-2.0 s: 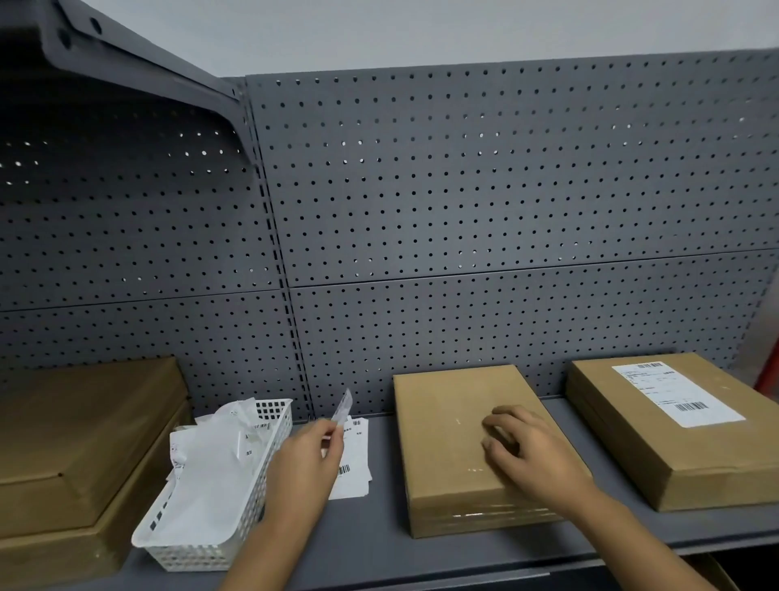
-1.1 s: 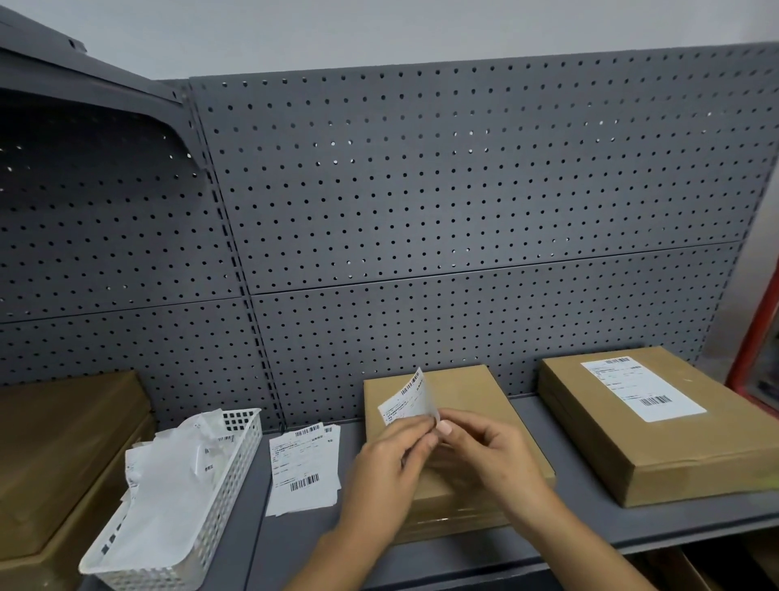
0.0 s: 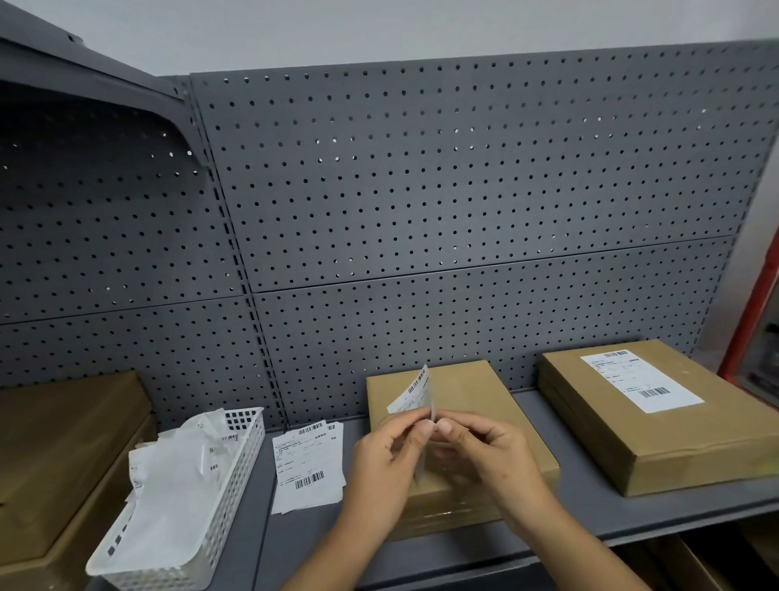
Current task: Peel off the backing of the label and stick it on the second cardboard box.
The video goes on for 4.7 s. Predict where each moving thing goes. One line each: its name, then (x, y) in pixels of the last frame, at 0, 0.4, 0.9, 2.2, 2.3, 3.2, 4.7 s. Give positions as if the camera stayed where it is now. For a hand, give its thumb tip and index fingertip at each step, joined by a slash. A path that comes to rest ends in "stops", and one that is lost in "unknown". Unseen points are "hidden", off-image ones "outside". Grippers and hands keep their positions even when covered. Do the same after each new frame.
white shipping label: (416, 401) (423, 400) (435, 391) (448, 420) (450, 420) (450, 395) (458, 394)
left hand: (426, 424)/(433, 407) (430, 427)/(437, 409) (432, 434)/(435, 410) (423, 377)/(435, 376) (425, 375)/(438, 375) (426, 368)/(452, 365) (445, 366)/(463, 365)
right hand: (445, 426)/(434, 413) (447, 425)/(436, 414) (454, 414)/(445, 396) (441, 392)/(435, 370) (440, 391)/(437, 365) (458, 394)/(450, 367) (464, 394)/(457, 366)

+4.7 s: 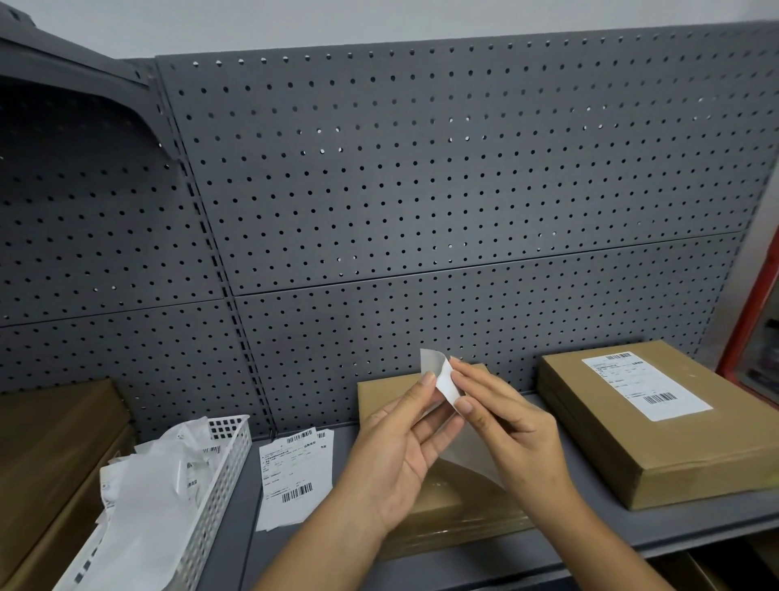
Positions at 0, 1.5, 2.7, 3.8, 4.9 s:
white shipping label: (453, 408) (450, 397) (453, 397) (464, 431) (462, 425)
left hand: (438, 379)/(458, 377) (443, 396)/(470, 392) (445, 401)/(458, 407) (452, 411)/(469, 418) (454, 415)/(459, 431)
right hand: (459, 408)/(452, 378) (461, 418)/(456, 388) (463, 427)/(458, 396) (474, 419)/(461, 426) (474, 418)/(468, 433)

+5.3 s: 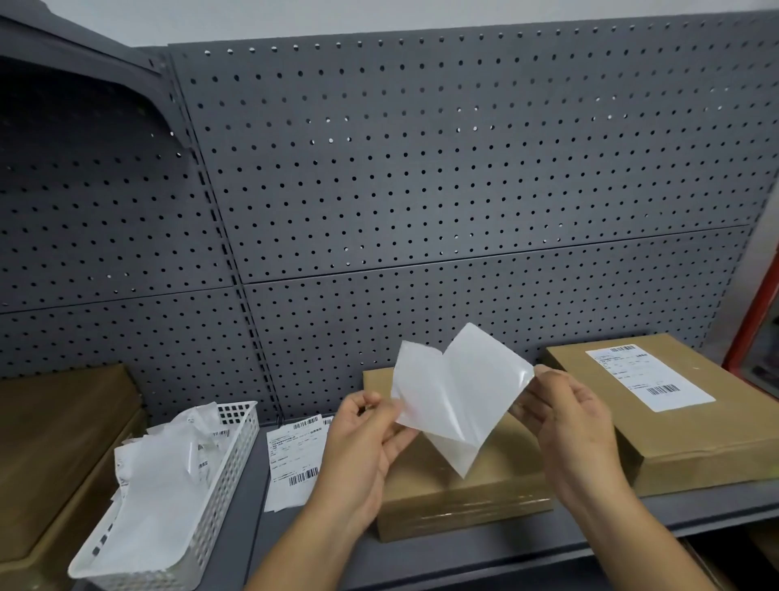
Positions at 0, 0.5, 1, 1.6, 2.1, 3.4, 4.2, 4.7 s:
white shipping label: (484, 388) (486, 390) (486, 387) (447, 389) (424, 397) (454, 385) (431, 428) (435, 407)
glossy label backing paper: (426, 390) (430, 387) (410, 403) (193, 375) (152, 476) (143, 504) stops
left hand: (399, 401)/(386, 401) (424, 402)/(421, 387) (399, 420)/(398, 396) (176, 421)/(160, 354) (178, 527)/(190, 525) (259, 433)/(277, 422) (401, 400)/(393, 374) (416, 413)/(422, 391)
right hand: (541, 367)/(521, 371) (565, 379)/(479, 368) (487, 389)/(466, 386) (460, 382)/(451, 372) (436, 391)/(423, 389) (466, 381)/(454, 370) (463, 438)/(428, 407) (468, 411)/(462, 369)

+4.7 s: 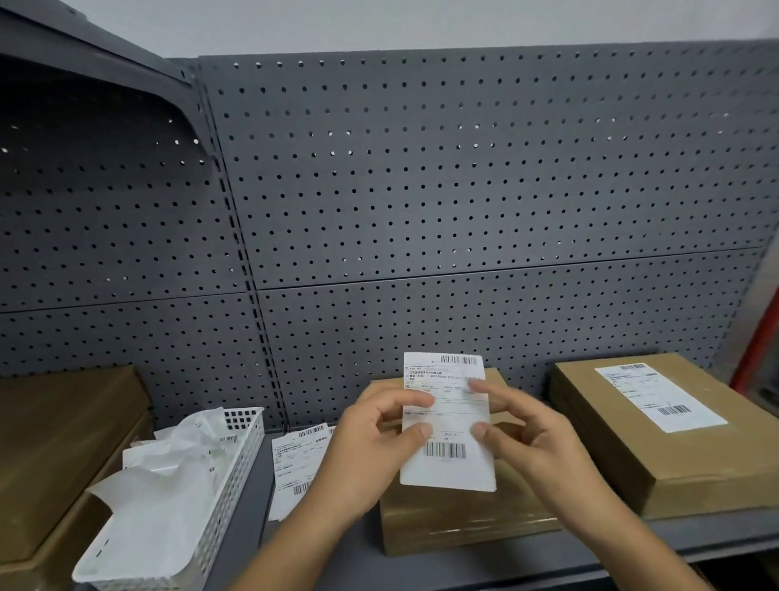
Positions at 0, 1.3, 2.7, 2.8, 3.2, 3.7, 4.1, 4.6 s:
white shipping label: (447, 420) (458, 405) (456, 422) (455, 422) (455, 421) (452, 421) (453, 427) (450, 431)
left hand: (427, 425)/(434, 404) (443, 428)/(434, 386) (450, 455)/(438, 406) (449, 455)/(437, 406) (452, 446)/(437, 402) (426, 434)/(430, 412) (439, 418)/(431, 397) (432, 413)/(420, 398)
right hand: (479, 425)/(475, 383) (479, 430)/(471, 369) (483, 467)/(466, 389) (486, 465)/(467, 389) (471, 415)/(470, 372) (467, 424)/(472, 367) (451, 415)/(470, 360) (462, 398)/(472, 370)

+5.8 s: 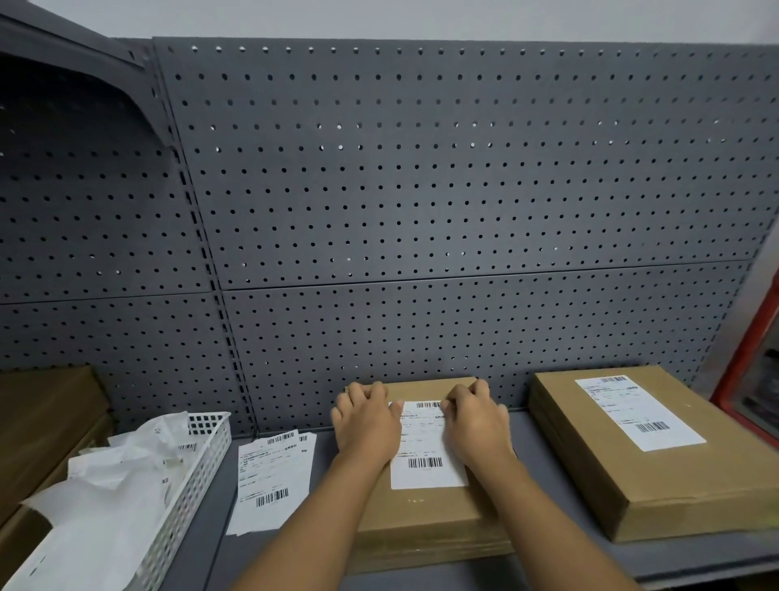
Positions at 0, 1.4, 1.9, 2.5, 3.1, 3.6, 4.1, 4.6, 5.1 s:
white shipping label: (426, 445) (424, 443) (421, 446) (423, 448) (423, 448) (423, 448) (419, 416) (540, 369) (658, 357)
taped brown cardboard box: (430, 469) (430, 469) (430, 469) (430, 469) (430, 469) (425, 471) (424, 442) (537, 400) (640, 387)
left hand: (396, 395)/(385, 397) (406, 434)/(423, 409) (392, 474)/(416, 445) (386, 501)/(398, 479) (352, 476)/(366, 460) (364, 488)/(367, 466) (343, 468)/(357, 438) (479, 419)/(484, 389) (648, 397)/(606, 373)
right hand: (452, 403)/(449, 405) (444, 446)/(431, 437) (449, 472)/(432, 456) (477, 497)/(440, 479) (497, 477)/(482, 463) (505, 468)/(503, 467) (513, 452)/(493, 448) (671, 404)/(650, 418) outside

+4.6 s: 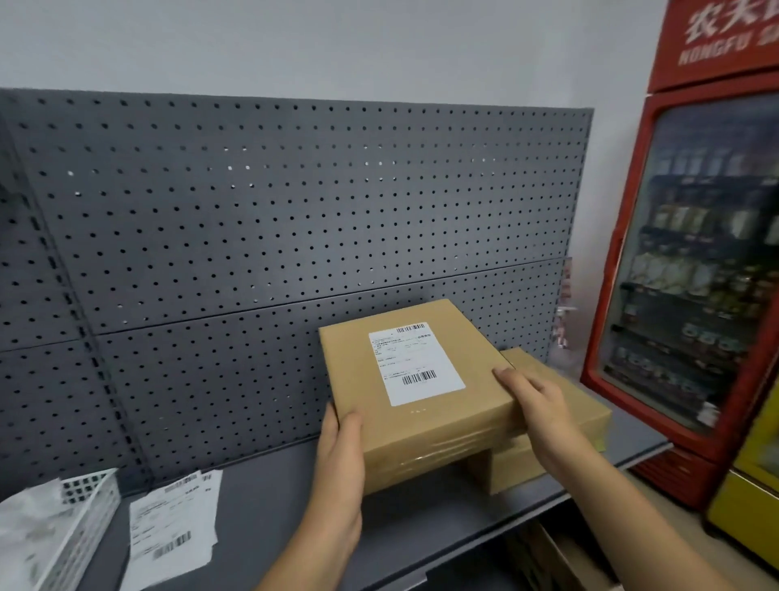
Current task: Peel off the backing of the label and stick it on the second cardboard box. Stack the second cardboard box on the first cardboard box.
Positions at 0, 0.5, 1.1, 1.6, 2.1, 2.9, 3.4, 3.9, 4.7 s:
white shipping label: (414, 362) (505, 338) (497, 358) (492, 348) (492, 348) (492, 348) hidden hidden hidden
taped brown cardboard box: (420, 390) (500, 366) (492, 385) (495, 382) (481, 370) (481, 370) hidden hidden hidden
left hand: (358, 412)/(362, 386) (487, 368)/(462, 356) (482, 383)/(466, 375) (480, 373)/(445, 368) (427, 405)/(416, 354) (14, 538)/outside outside outside outside
right hand: (498, 369)/(486, 383) (594, 334)/(587, 359) (581, 350)/(569, 367) (597, 341)/(586, 347) (550, 364)/(544, 332) (217, 452)/(219, 406) outside outside outside

